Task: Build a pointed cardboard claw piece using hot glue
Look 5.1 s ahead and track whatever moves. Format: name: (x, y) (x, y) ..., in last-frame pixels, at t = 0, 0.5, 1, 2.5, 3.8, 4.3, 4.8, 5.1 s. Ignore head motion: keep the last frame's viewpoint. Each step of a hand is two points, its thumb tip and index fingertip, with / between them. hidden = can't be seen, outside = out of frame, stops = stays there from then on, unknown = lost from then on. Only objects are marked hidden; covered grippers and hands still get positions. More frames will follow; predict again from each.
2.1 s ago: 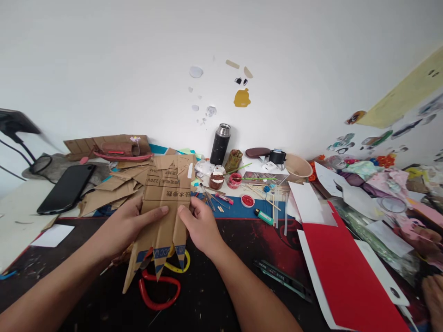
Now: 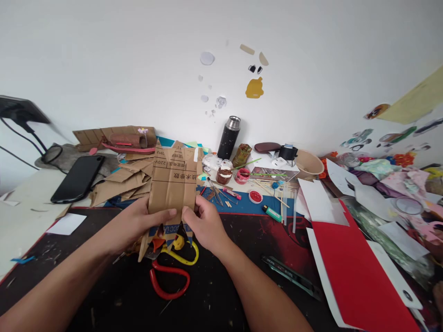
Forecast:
pointed cardboard claw piece: (171, 196) (168, 194) (168, 195) (170, 195) (171, 196) (175, 199) stops
left hand: (182, 210)/(179, 201) (176, 209)/(175, 200) (179, 210)/(176, 204) (180, 214)/(179, 205) (184, 215)/(181, 211) (182, 218)/(181, 218) stops

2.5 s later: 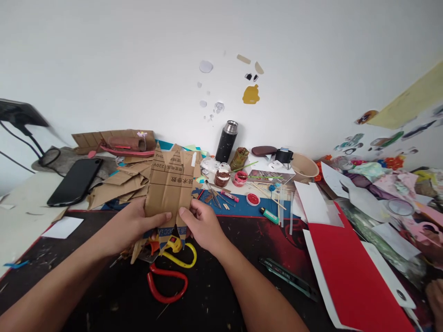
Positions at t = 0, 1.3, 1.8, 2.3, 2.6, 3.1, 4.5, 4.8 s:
pointed cardboard claw piece: (168, 197) (170, 198) (173, 201) (178, 203) (175, 202) (180, 208) (183, 213) (183, 214)
left hand: (178, 216)/(178, 207) (183, 217)/(180, 214) (180, 220)/(179, 221) (180, 222)/(182, 223) (178, 220)/(181, 222) (185, 225)/(186, 227) (190, 231)/(187, 239) (189, 232)/(184, 242)
right hand: (176, 209)/(181, 215) (178, 207)/(187, 217) (184, 207)/(196, 216) (185, 211)/(194, 216) (185, 207)/(194, 216) (193, 198)/(202, 211) (197, 196)/(205, 209) (197, 197)/(206, 209)

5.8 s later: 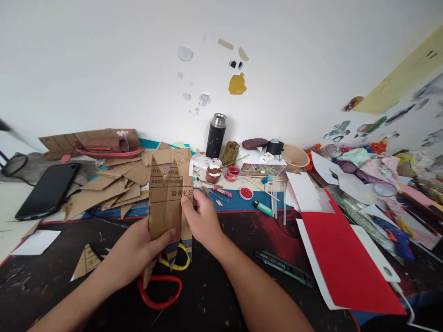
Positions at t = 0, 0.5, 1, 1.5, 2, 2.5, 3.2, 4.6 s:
pointed cardboard claw piece: (167, 214) (168, 216) (163, 206) (146, 197) (158, 217) (164, 208) stops
left hand: (178, 229)/(176, 232) (181, 230)/(179, 231) (173, 215)/(169, 208) (138, 213)/(143, 199) (143, 217)/(159, 217) unknown
right hand: (182, 197)/(188, 208) (183, 196)/(192, 210) (177, 201)/(187, 213) (166, 210)/(171, 207) (174, 198)/(176, 208) (182, 192)/(184, 202) (182, 194)/(182, 203) (181, 200)/(172, 206)

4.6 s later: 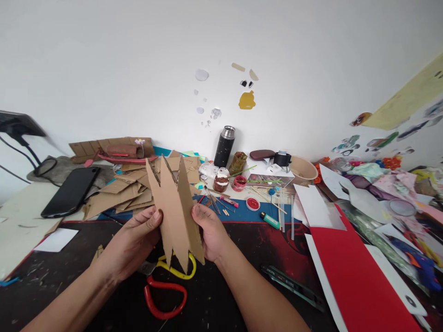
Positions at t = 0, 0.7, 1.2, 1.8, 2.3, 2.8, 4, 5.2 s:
pointed cardboard claw piece: (176, 212) (176, 210) (160, 235) (172, 241) (171, 235) (172, 214) (180, 219) (182, 219)
left hand: (166, 213)/(170, 208) (165, 210)/(169, 207) (176, 226)/(172, 230) (176, 226)/(177, 220) (177, 234)/(177, 217) (157, 197)/(170, 195) (172, 209)/(182, 214) (174, 210)/(181, 214)
right hand: (192, 207)/(182, 211) (193, 206)/(184, 214) (192, 201)/(181, 212) (191, 201)/(192, 215) (193, 197)/(191, 211) (183, 205)/(178, 212) (184, 209)/(180, 212) (183, 209)/(180, 212)

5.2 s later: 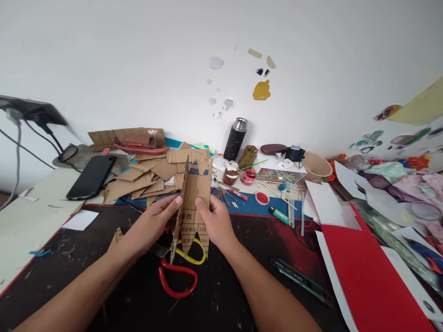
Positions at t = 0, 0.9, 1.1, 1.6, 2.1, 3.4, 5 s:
pointed cardboard claw piece: (193, 207) (210, 189) (212, 189) (206, 191) (200, 197) (186, 205) (174, 227)
yellow utility knife: hidden (164, 221) (177, 217) (183, 222) (151, 216) (120, 212) (120, 212)
left hand: (187, 198)/(192, 203) (177, 204)/(174, 200) (179, 221)/(183, 216) (174, 219)/(176, 227) (146, 215)/(156, 215) (196, 201)/(194, 191) unknown
right hand: (194, 198)/(191, 201) (220, 181)/(214, 182) (222, 181)/(215, 181) (216, 182)/(210, 183) (209, 186)/(203, 189) (194, 196)/(194, 202) (186, 204)/(189, 207)

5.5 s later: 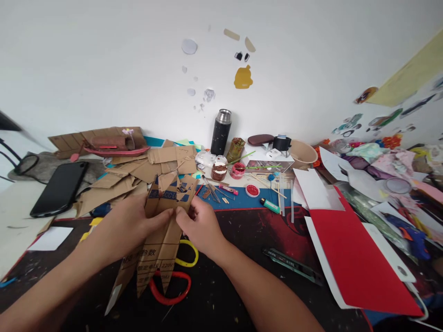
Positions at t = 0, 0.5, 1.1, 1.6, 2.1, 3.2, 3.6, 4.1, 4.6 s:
pointed cardboard claw piece: (159, 234) (165, 229) (171, 217) (169, 216) (169, 220) (172, 215) (170, 210) stops
left hand: (176, 206)/(170, 203) (178, 200)/(172, 198) (183, 195)/(181, 195) (184, 203)/(183, 202) (182, 206)/(182, 206) (184, 205)/(183, 199) (184, 209)/(184, 202) (178, 206)/(180, 203) (179, 204)/(173, 209)
right hand: (172, 209)/(174, 211) (175, 201)/(176, 200) (184, 197)/(188, 203) (183, 202)/(183, 200) (181, 204)/(182, 199) (182, 201)/(181, 200) (178, 201)/(181, 202) (175, 205)/(177, 204) (174, 209)/(176, 203)

